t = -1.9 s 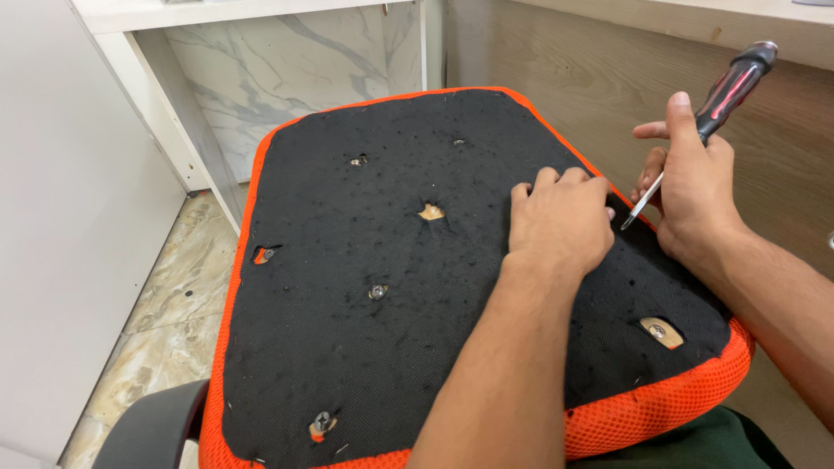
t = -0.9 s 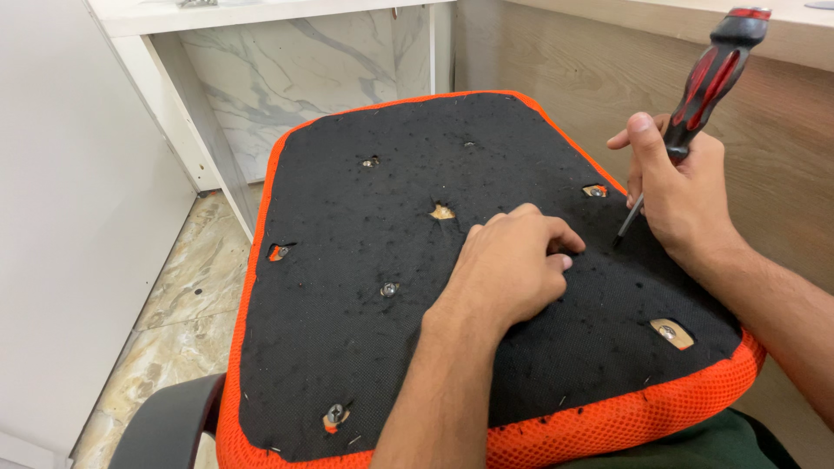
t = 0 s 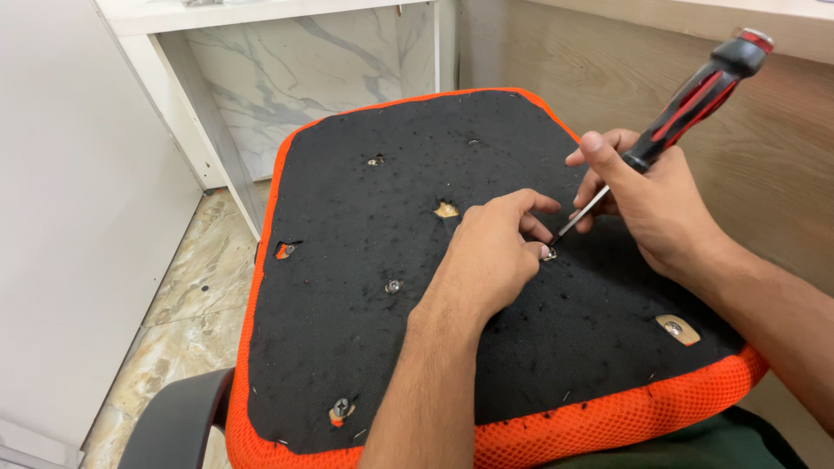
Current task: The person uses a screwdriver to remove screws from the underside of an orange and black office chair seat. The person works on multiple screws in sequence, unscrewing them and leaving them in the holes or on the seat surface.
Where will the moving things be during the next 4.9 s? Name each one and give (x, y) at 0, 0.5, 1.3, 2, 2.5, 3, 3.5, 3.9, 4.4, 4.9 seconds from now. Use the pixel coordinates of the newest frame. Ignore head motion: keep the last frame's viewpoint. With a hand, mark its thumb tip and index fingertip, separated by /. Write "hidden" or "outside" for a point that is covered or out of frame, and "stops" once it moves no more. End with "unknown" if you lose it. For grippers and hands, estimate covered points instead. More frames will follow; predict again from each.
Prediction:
red and black screwdriver: (658, 137) (645, 129) (618, 130) (596, 119) (590, 121) (594, 123) (590, 120) (592, 122) (590, 123) (583, 121)
left hand: (541, 252)/(553, 207) (553, 248)/(562, 225) (551, 246)/(547, 237) (558, 234)/(556, 222) (560, 237)/(546, 227) (560, 230)/(549, 228) (562, 232)/(552, 225) (566, 236)/(547, 230) (562, 226)/(553, 224) (562, 230)/(547, 228)
right hand: (593, 139)/(578, 166) (570, 144)/(559, 167) (532, 195)/(526, 163) (570, 189)/(581, 164) (564, 196)/(567, 176) (569, 195)/(568, 175) (565, 189)/(563, 174) (567, 199)/(561, 180) (563, 198)/(563, 188) (568, 202)/(560, 185)

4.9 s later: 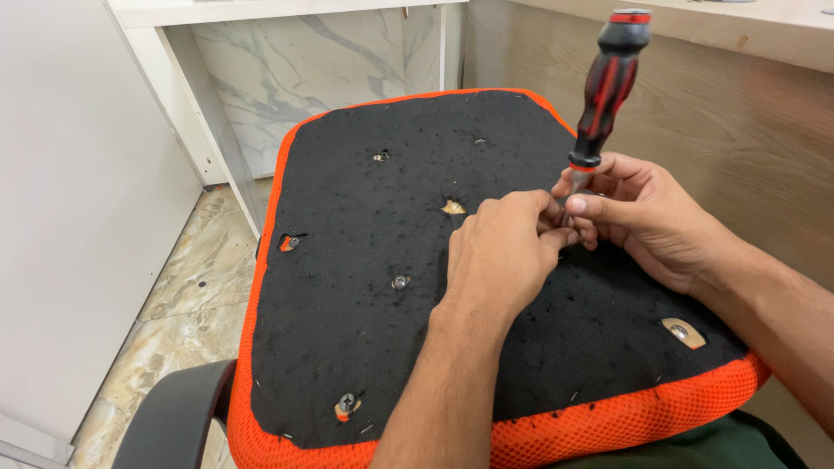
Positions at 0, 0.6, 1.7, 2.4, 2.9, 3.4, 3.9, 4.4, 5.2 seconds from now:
red and black screwdriver: (596, 122) (594, 124) (605, 131) (603, 129) (596, 125) (598, 124) (593, 122) (624, 126) (594, 120)
left hand: (573, 231)/(557, 230) (568, 241)/(555, 232) (574, 238)/(567, 225) (575, 245)/(564, 230) (566, 245)/(551, 232) (558, 248)/(552, 234) (561, 250)/(557, 230) (567, 248)/(569, 228) (566, 243)/(552, 231)
right hand: (579, 203)/(570, 186) (580, 197)/(576, 186) (581, 198)/(578, 179) (578, 195)/(576, 179) (574, 196)/(576, 190) (575, 198)/(571, 187) (580, 191)/(571, 176) (582, 193)/(577, 165) (579, 196)/(569, 176)

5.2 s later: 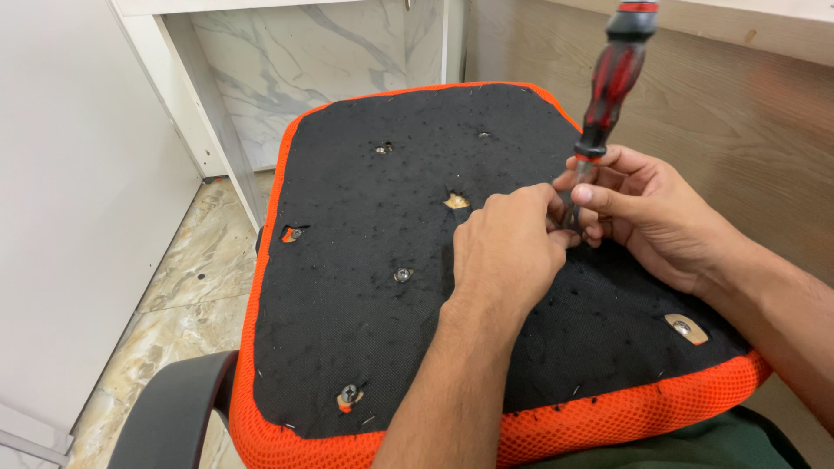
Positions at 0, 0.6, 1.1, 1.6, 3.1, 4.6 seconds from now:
red and black screwdriver: (601, 115) (602, 117) (599, 118) (600, 122) (618, 126) (600, 120)

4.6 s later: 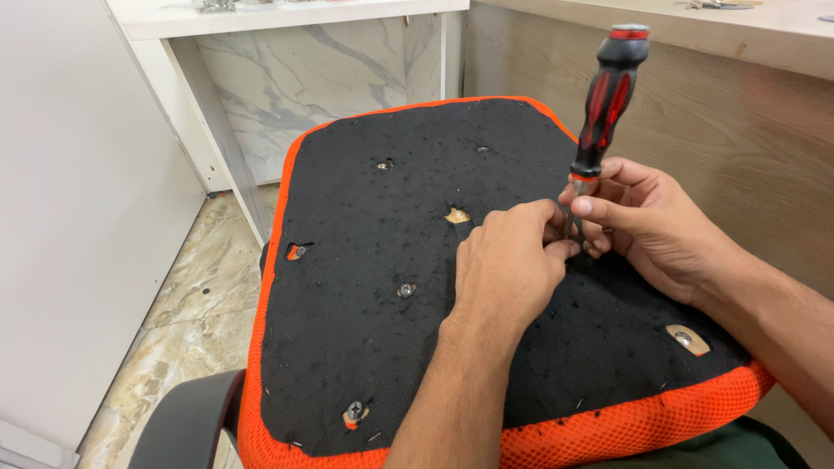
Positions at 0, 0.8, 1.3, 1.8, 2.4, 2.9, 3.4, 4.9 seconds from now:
right hand: (584, 204)/(580, 193) (585, 195)/(583, 185) (585, 198)/(583, 185) (585, 198)/(579, 188) (585, 201)/(587, 186) (591, 195)/(588, 181) (591, 190)/(586, 177) (606, 162)/(589, 168)

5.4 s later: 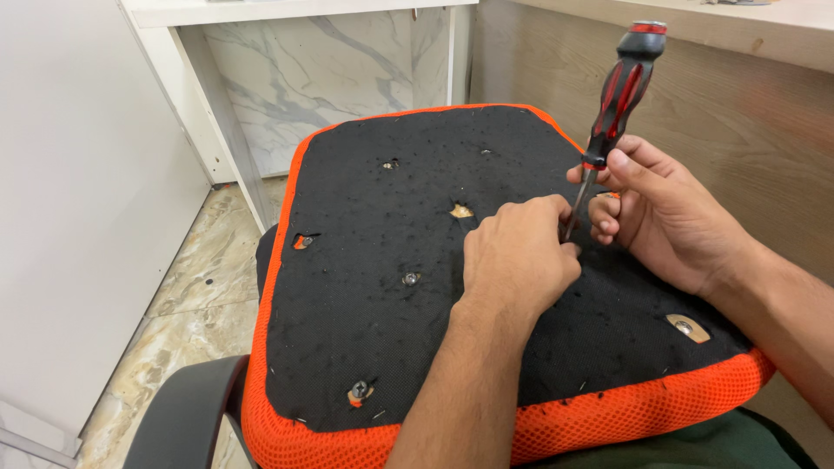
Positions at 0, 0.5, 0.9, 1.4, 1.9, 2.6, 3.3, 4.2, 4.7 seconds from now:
red and black screwdriver: (607, 126) (604, 126) (603, 129) (618, 130) (624, 135) (610, 136) (619, 140) (620, 133) (621, 132)
left hand: (571, 255)/(567, 237) (575, 240)/(568, 229) (539, 232)/(572, 219) (559, 255)/(571, 237) (564, 257)/(574, 235) (569, 260)/(569, 236) (575, 252)/(572, 240) (580, 254)/(561, 241) (583, 253)/(565, 242)

